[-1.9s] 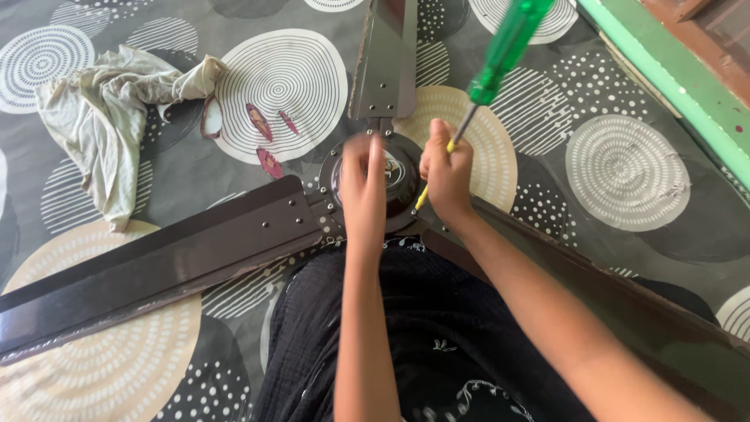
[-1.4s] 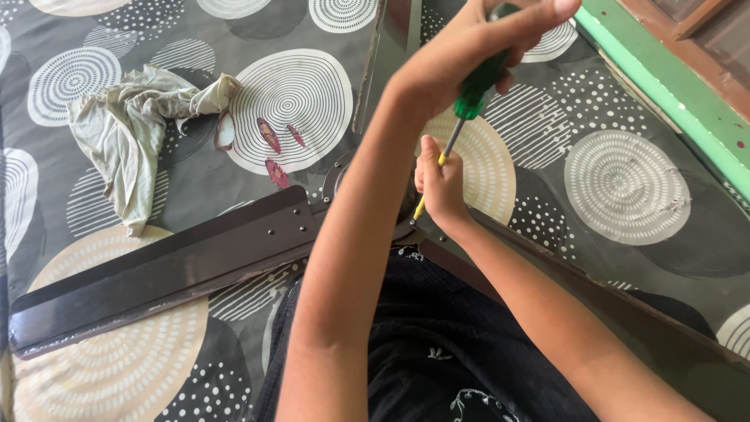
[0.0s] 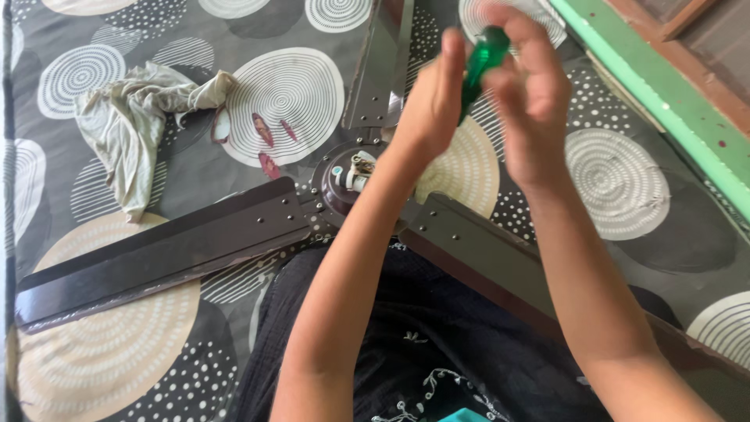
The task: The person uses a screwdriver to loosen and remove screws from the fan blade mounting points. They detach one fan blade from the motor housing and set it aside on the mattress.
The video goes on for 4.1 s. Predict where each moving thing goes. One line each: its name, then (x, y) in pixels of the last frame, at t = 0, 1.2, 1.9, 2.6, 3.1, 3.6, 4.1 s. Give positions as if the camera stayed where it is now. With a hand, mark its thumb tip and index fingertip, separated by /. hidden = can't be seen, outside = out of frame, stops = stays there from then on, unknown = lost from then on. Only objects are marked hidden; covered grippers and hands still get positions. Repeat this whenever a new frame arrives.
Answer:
green-handled screwdriver with yellow shaft: (466, 100) (441, 118) (438, 129) (425, 122) (420, 115) (438, 135) (429, 136)
left hand: (450, 43)/(477, 69) (411, 192)/(397, 189) (418, 198)/(401, 202) (418, 191)/(400, 203) (418, 196)/(404, 198) (416, 198)/(403, 202) (417, 200)/(402, 204)
right hand: (498, 88)/(491, 30) outside/(467, 23) (455, 8)/(467, 37) outside/(443, 28) outside/(426, 35) (473, 6)/(462, 53) (452, 3)/(444, 37)

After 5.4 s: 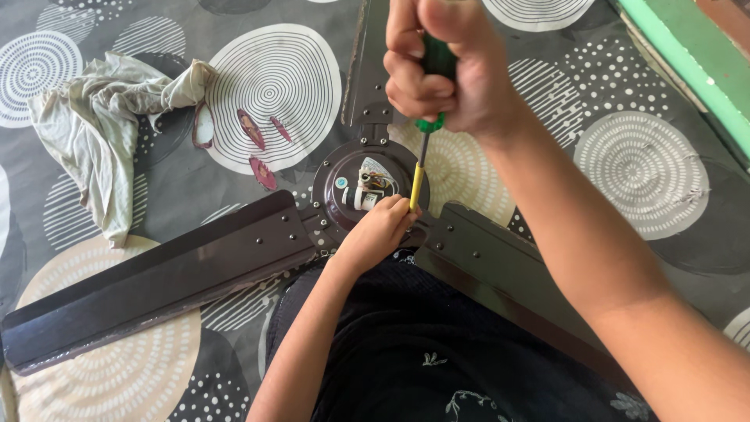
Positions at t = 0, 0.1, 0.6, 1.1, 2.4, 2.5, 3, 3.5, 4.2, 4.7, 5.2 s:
green-handled screwdriver with yellow shaft: (427, 137) (431, 138) (432, 150) (419, 163) (444, 132) (447, 137) (441, 156) (437, 151) stops
left hand: (417, 216)/(417, 212) (422, 218)/(411, 214) (434, 192)/(428, 196) (428, 196)/(420, 199) (443, 182)/(428, 182) (441, 178)/(427, 180) (444, 181)/(429, 187) (442, 183)/(427, 189) (438, 183)/(424, 189) stops
right hand: (444, 2)/(430, 65) (462, 7)/(442, 65) (453, 49)/(452, 93) (428, 81)/(391, 98) outside/(454, 15) (481, 6)/(467, 23) (451, 31)/(445, 48) (453, 36)/(445, 44) (456, 34)/(444, 47) (462, 34)/(445, 57) (451, 31)/(440, 54)

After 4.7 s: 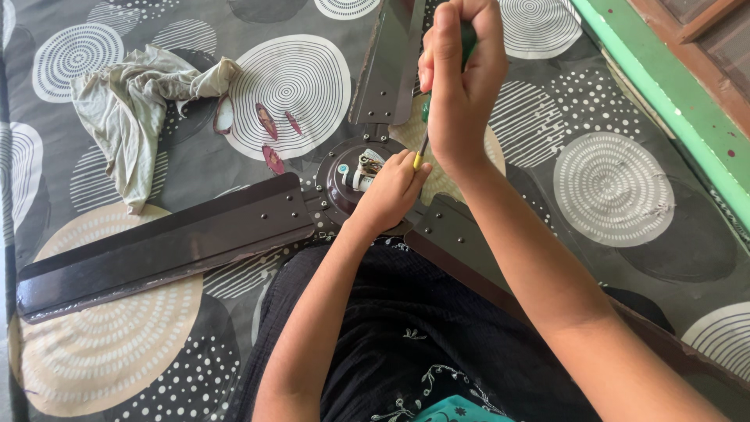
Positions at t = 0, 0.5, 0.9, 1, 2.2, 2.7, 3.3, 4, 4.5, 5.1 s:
green-handled screwdriver with yellow shaft: (427, 129) (423, 127) (417, 138) (416, 139) (423, 131) (425, 117) (412, 139) (423, 122) (407, 126) (410, 119)
left hand: (429, 166)/(417, 174) (427, 165)/(417, 173) (425, 163)/(415, 172) (424, 163)/(414, 173) (419, 185)/(416, 179) (419, 182)/(411, 179) (416, 190)/(413, 186) (421, 184)/(414, 182) (417, 186)/(409, 189) (416, 182)/(404, 188)
right hand: (447, 17)/(435, 38) (439, 15)/(432, 37) (422, 10)/(417, 36) (423, 10)/(416, 34) (442, 29)/(444, 70) outside/(435, 31) (396, 34)/(410, 90) outside/(451, 45) (403, 34)/(385, 42) (404, 3)/(414, 57)

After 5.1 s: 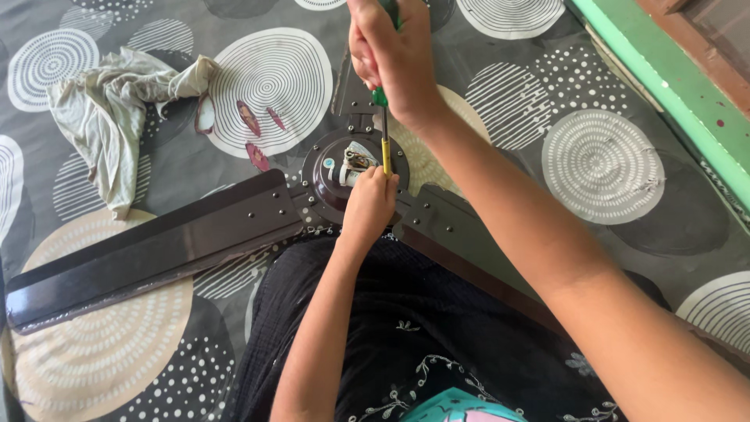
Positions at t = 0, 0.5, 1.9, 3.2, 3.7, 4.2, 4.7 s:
green-handled screwdriver with yellow shaft: (383, 115) (391, 38) (400, 38) (408, 85) (373, 111) (414, 103) (414, 108)
left hand: (398, 177)/(388, 183) (407, 118)/(402, 126) (414, 117)/(427, 112) (413, 124)/(415, 139) (387, 114)/(387, 150) (425, 119)/(414, 142) (422, 124)/(413, 144)
right hand: (359, 0)/(376, 53) (368, 1)/(378, 20) (375, 1)/outside outside/(393, 5) (346, 3)/(347, 65) outside/(417, 13) outside/(422, 22)

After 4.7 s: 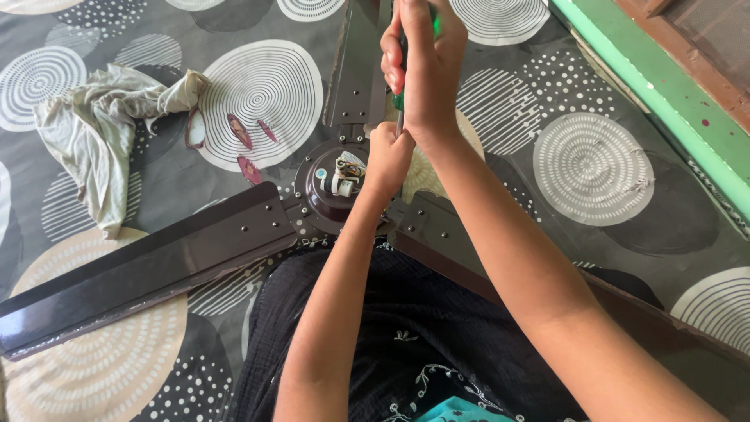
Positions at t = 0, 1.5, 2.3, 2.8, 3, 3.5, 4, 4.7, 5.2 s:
green-handled screwdriver with yellow shaft: (400, 117) (403, 119) (411, 100) (389, 106) (390, 108) (411, 113) (396, 107) (382, 112) (347, 102)
left hand: (409, 131)/(400, 152) (412, 130)/(403, 153) (414, 127)/(402, 151) (397, 135)/(394, 155) (399, 125)/(395, 157) (415, 138)/(412, 157) (406, 133)/(404, 154) (394, 121)/(389, 149) (369, 120)/(374, 152)
right hand: outside/(403, 34) outside/(402, 32) outside/(408, 33) outside/(378, 39) outside/(381, 46) outside/(409, 15) outside/(380, 26) outside/(370, 22) outside/(310, 48)

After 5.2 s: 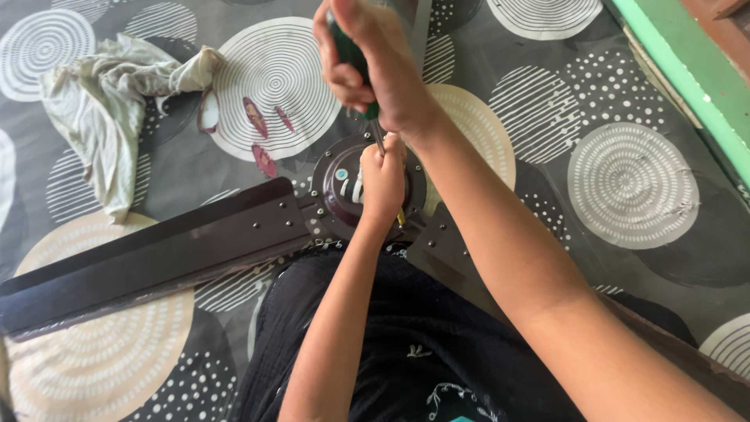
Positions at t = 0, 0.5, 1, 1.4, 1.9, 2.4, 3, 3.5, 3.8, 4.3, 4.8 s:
green-handled screwdriver with yellow shaft: (375, 123) (556, 211) (609, 192) (489, 204) stops
dark brown fan blade: (592, 322) (592, 322) (611, 380) (543, 376) (536, 366) (607, 345) (605, 327) (581, 335) (539, 366) (526, 365) (531, 358)
left hand: (393, 133)/(396, 166) (398, 239)/(407, 253) (420, 255)/(423, 273) (367, 240)/(386, 257) (352, 234)/(366, 246) (351, 236)/(365, 249) (351, 236)/(365, 250) (450, 263)/(457, 279) (446, 267)/(453, 287) (435, 270)/(449, 281) (437, 272)/(454, 269)
right hand: (351, 4)/(340, 65) (695, 148)/(620, 139) (716, 200)/(686, 205) (494, 283)/(514, 258) (478, 250)/(494, 253) (409, 240)/(413, 232) (404, 232)/(408, 228) (409, 234)/(406, 230) (412, 221)/(404, 217) (403, 229)/(410, 224) (425, 214)/(411, 210)

